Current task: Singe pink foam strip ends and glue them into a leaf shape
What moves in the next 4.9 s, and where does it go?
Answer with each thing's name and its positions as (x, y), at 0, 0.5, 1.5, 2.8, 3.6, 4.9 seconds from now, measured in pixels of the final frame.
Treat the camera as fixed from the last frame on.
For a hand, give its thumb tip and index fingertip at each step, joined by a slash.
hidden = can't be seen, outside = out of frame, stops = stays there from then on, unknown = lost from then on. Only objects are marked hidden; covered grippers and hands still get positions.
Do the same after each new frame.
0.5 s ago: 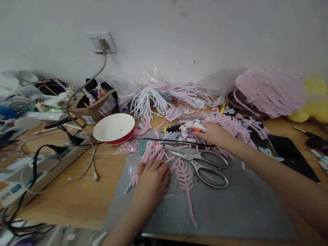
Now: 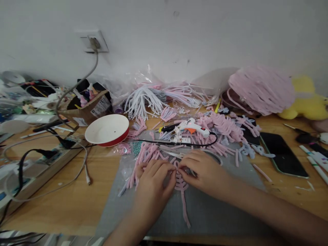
short pink fuzzy strip: hidden hidden (179, 176) (183, 193) (182, 190) (181, 188)
left hand: (172, 172)/(176, 172) (159, 168)/(163, 167) (183, 177)/(179, 180) (181, 195)/(181, 192) (174, 193)/(178, 191) (174, 193)/(179, 192)
right hand: (180, 172)/(179, 171) (185, 164)/(183, 166) (185, 168)/(179, 173) (188, 184)/(186, 184) (192, 186)/(184, 187) (193, 188)/(184, 189)

